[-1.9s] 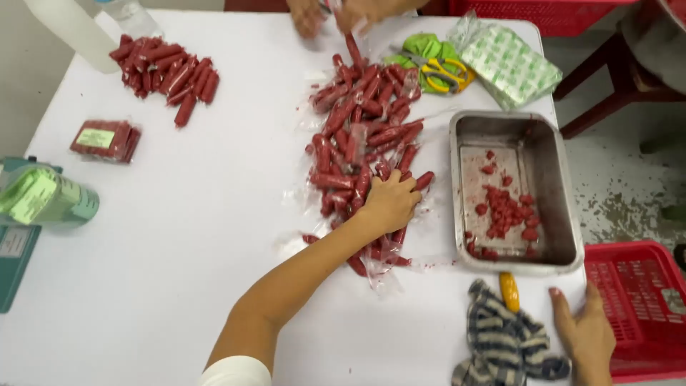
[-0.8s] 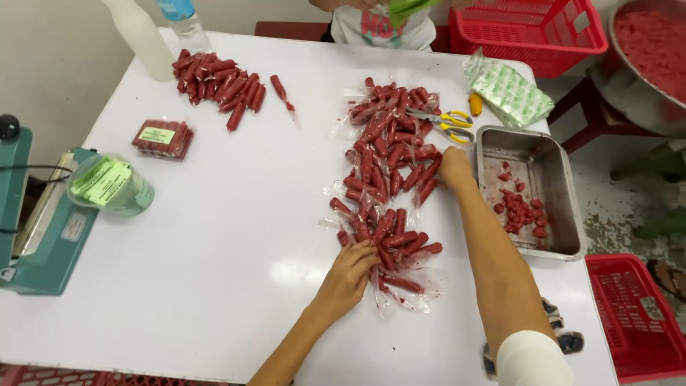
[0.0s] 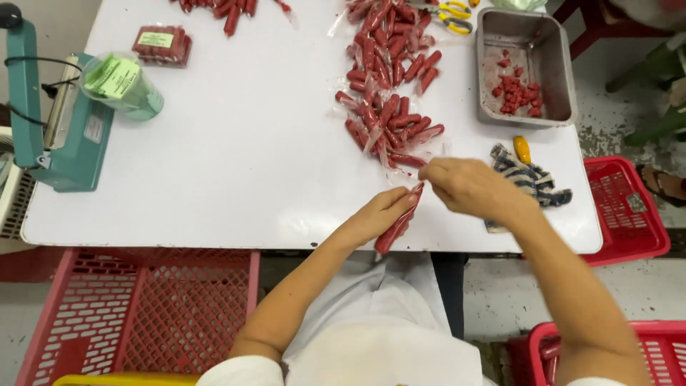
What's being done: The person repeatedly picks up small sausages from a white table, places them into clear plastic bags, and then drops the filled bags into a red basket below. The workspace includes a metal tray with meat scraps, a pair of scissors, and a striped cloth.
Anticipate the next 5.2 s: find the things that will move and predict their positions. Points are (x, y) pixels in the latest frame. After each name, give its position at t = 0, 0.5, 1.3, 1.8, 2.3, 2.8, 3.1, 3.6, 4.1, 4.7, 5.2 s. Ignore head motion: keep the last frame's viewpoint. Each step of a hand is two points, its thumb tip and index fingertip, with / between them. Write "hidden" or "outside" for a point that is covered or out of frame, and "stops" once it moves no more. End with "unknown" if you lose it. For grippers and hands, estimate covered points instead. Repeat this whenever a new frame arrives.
red sausage in clear plastic: (397, 227) (403, 202) (324, 236) (347, 195) (374, 221) (369, 218) (355, 220) (378, 210) (239, 253) (199, 295) (199, 295)
red sausage in clear plastic: hidden hidden hidden hidden hidden hidden hidden hidden (380, 129) (379, 191) (333, 187)
left hand: (414, 198)/(416, 209) (402, 197)/(404, 202) (331, 201)/(332, 220) (361, 192)/(364, 194) (367, 204)/(367, 198) (371, 202)/(370, 201) (353, 206)/(355, 204) (388, 205)/(385, 201) (255, 238)/(254, 236) (386, 180)/(391, 195) (347, 197)/(349, 191)
right hand: (430, 182)/(432, 185) (412, 203)/(415, 194) (545, 100)/(535, 102) (391, 189)/(383, 189) (382, 204)/(379, 207) (376, 204)/(372, 195) (364, 204)/(358, 198) (390, 197)/(390, 198) (361, 125)/(388, 138) (401, 170)/(387, 165) (387, 177)/(372, 177)

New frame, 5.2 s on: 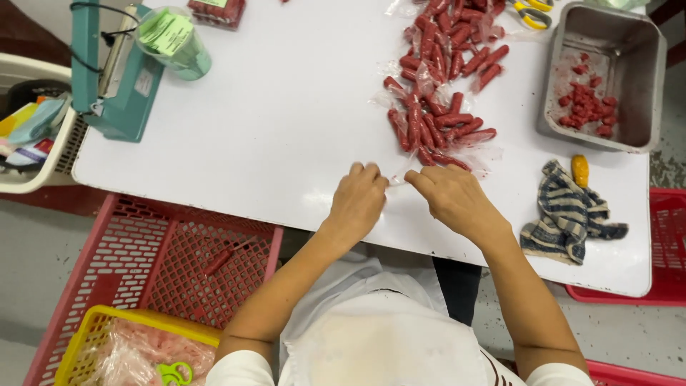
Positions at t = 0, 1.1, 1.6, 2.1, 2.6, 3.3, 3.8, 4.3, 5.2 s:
red sausage in clear plastic: (370, 188) (396, 225) (378, 224) (400, 220) (390, 223) (165, 275) stops
red sausage in clear plastic: hidden hidden hidden hidden hidden (405, 192) (421, 240) (401, 175) (396, 203)
left hand: (379, 193)/(382, 187) (402, 206)/(400, 206) (377, 200)/(375, 209) (396, 203)/(403, 200) (406, 212)/(406, 215) (407, 189)/(409, 171) (442, 211)/(442, 233) (388, 198)/(388, 190) (395, 199)/(394, 197)
right hand: (426, 181)/(410, 178) (409, 208)/(407, 197) (391, 204)/(383, 198) (403, 202)/(400, 198) (432, 182)/(433, 186) (425, 197)/(419, 191) (442, 175)/(444, 188) (395, 199)/(399, 205) (401, 206)/(398, 198)

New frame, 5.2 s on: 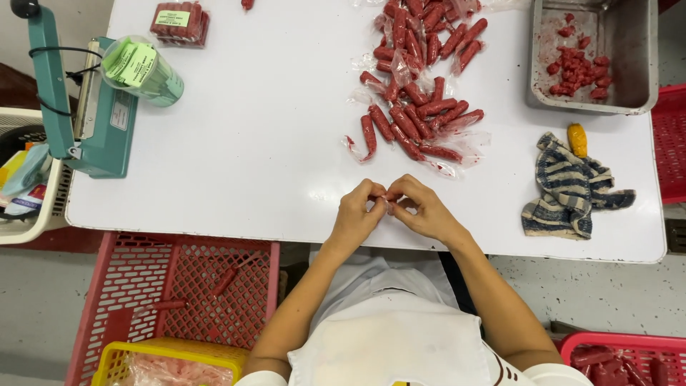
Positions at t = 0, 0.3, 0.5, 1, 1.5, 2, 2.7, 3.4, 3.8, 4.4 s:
red sausage in clear plastic: (384, 204) (377, 204) (398, 214) (386, 210) (196, 277) stops
red sausage in clear plastic: (369, 134) (369, 134) (369, 134) (369, 134) (343, 166) (397, 206) (380, 219) (404, 207) (394, 179) (394, 210)
left hand: (383, 198)/(381, 198) (373, 200)/(376, 201) (390, 203)/(395, 204) (397, 207)/(397, 207) (281, 212)/(282, 200) (403, 185)/(414, 191) (401, 193)/(401, 199) (399, 190)/(396, 197) (397, 166)/(410, 172) (394, 213)/(397, 212)
right hand: (390, 206)/(386, 198) (386, 198)/(379, 195) (398, 197)/(397, 195) (419, 160)/(416, 167) (354, 173)/(350, 169) (455, 192)/(450, 183) (436, 177)/(431, 177) outside/(681, 47) (545, 94)/(571, 79) (424, 198)/(416, 195)

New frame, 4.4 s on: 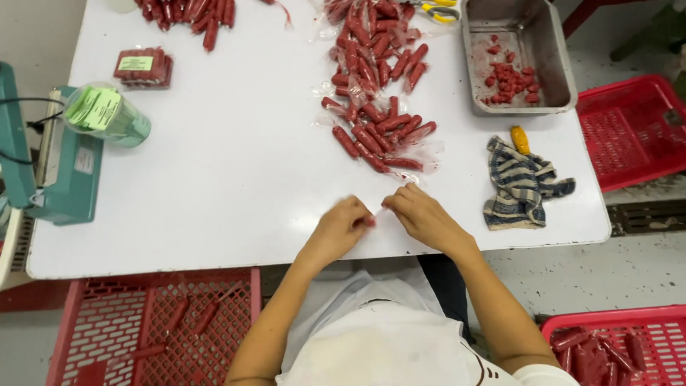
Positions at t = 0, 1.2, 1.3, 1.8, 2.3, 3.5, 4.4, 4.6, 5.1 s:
red sausage in clear plastic: (362, 221) (368, 224) (371, 225) (381, 218) (234, 284) (169, 356) stops
red sausage in clear plastic: (372, 159) (372, 159) (372, 159) (372, 159) (372, 159) (373, 251) (376, 227) (379, 229) (356, 234)
left hand: (367, 226)/(370, 225) (358, 216)/(359, 215) (359, 217)/(360, 218) (392, 212)/(387, 208) (236, 278)/(238, 280) (390, 222)/(388, 228) (381, 211)/(379, 206) (381, 212)/(377, 212) (354, 212)/(356, 215)
right hand: (393, 209)/(385, 207) (368, 215)/(363, 211) (370, 217)/(363, 211) (392, 204)/(391, 206) (401, 183)/(403, 169) (388, 165)/(392, 176) (395, 205)/(385, 211) (390, 207)/(385, 202) (365, 208)/(359, 205)

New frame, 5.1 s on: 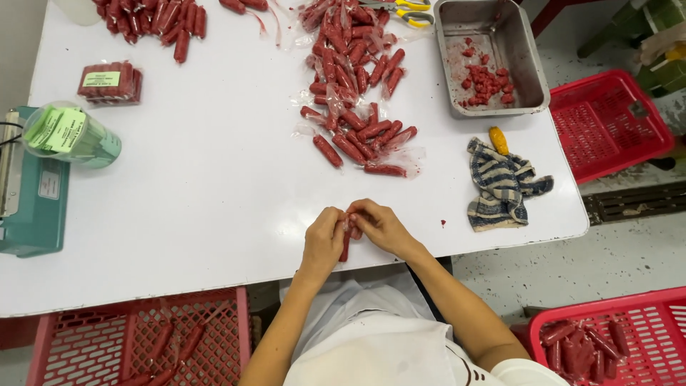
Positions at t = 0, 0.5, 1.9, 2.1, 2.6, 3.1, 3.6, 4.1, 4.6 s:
red sausage in clear plastic: (345, 242) (382, 225) hidden (191, 341) stops
red sausage in clear plastic: (327, 150) (327, 150) (308, 174) (330, 194) (287, 221) (345, 221) (355, 245) (350, 233) (378, 228)
left hand: (342, 221)/(344, 224) (382, 225)/(385, 226) (269, 223)/(269, 206) (335, 180)/(344, 193) (322, 230)/(326, 225) (354, 226)/(351, 215) (349, 226)/(347, 227) (348, 224)/(348, 226) (387, 226)/(383, 219)
right hand: (353, 217)/(346, 213) (386, 209)/(382, 210) (330, 160)/(320, 164) (354, 170)/(348, 177) (350, 207)/(349, 209) (362, 226)/(365, 230) (358, 226)/(352, 214) (358, 223)/(349, 221) (390, 211)/(386, 215)

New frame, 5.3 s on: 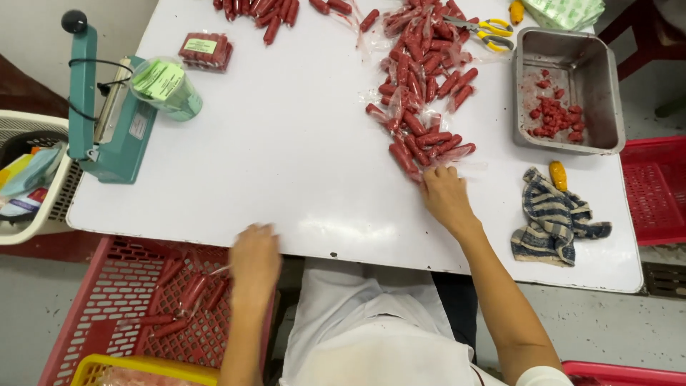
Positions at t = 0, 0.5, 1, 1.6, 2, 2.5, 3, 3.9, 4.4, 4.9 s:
red sausage in clear plastic: (403, 160) (435, 250) (413, 264) (419, 216) (386, 234) (404, 234) (396, 235) (199, 297) stops
red sausage in clear plastic: (440, 183) (440, 183) (440, 183) (440, 183) (440, 183) (440, 183) (440, 183) (429, 276) (405, 263) (404, 239)
left hand: (274, 238)/(270, 233) (463, 218)/(461, 234) (399, 246)/(400, 236) (411, 222)/(409, 220) (390, 219)/(389, 217) (400, 226)/(405, 226) (410, 232)/(408, 233) (454, 244)/(455, 264) (391, 249)/(392, 239) (396, 226)/(396, 219)
right hand: (423, 185)/(428, 184) (466, 203)/(464, 202) (412, 223)/(406, 225) (422, 229)/(413, 221) (395, 225)/(392, 218) (406, 219)/(404, 218) (441, 208)/(444, 212) (457, 217)/(452, 221) (400, 228)/(390, 222) (415, 227)/(401, 226)

